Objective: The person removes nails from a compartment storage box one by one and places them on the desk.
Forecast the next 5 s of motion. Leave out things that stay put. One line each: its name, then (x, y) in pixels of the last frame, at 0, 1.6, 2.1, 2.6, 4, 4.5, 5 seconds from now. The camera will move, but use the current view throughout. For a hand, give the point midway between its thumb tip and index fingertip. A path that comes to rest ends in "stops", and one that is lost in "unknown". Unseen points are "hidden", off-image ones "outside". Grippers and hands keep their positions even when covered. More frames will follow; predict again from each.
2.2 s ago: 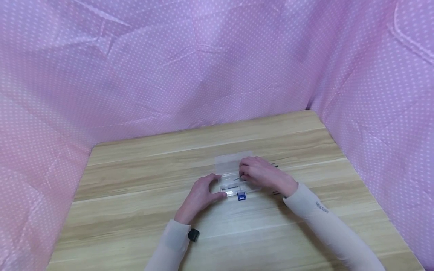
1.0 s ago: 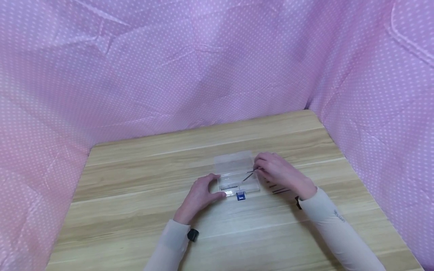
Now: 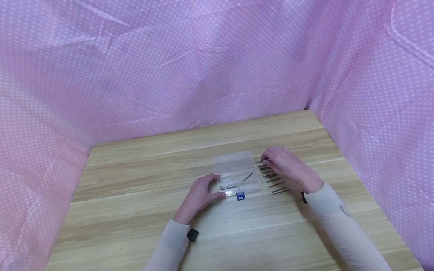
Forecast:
right hand: (263, 163) (265, 162) (265, 162) (265, 159) (251, 176) (247, 178) (245, 181)

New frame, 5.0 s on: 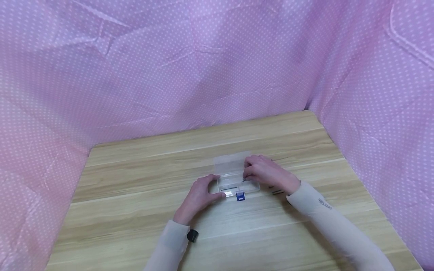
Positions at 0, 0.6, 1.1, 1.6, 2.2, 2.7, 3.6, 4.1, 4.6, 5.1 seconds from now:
dark metal nail: (247, 178) (247, 178) (246, 178) (245, 178) (245, 175) (250, 171) (259, 164) (263, 162) (264, 158) (264, 157)
right hand: (244, 181) (244, 181) (244, 181) (244, 180) (245, 178) (251, 172) (257, 167) (261, 164) (263, 159) (263, 158)

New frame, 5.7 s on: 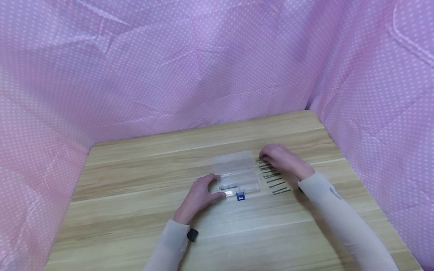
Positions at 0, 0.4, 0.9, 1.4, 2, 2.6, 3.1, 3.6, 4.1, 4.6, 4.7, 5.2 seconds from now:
right hand: (261, 159) (260, 159) (260, 159) (260, 159) (251, 167) (237, 182) (233, 187) (232, 190) (231, 193) (227, 195) (225, 195) (223, 195)

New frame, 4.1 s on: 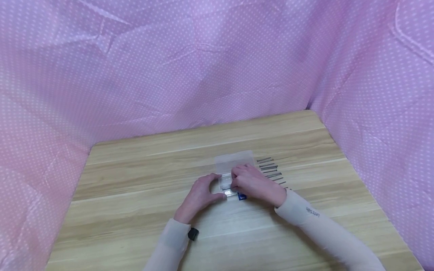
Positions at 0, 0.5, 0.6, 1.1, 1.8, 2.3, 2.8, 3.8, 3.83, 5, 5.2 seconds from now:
dark metal nail: (230, 188) (228, 189) hidden hidden hidden (234, 179) (241, 175) (255, 164) (255, 164) (262, 153) (261, 153)
right hand: (232, 192) (228, 195) (227, 195) (224, 195) (224, 193) (230, 185) (238, 180) (251, 168) (251, 168) (258, 157) (258, 156)

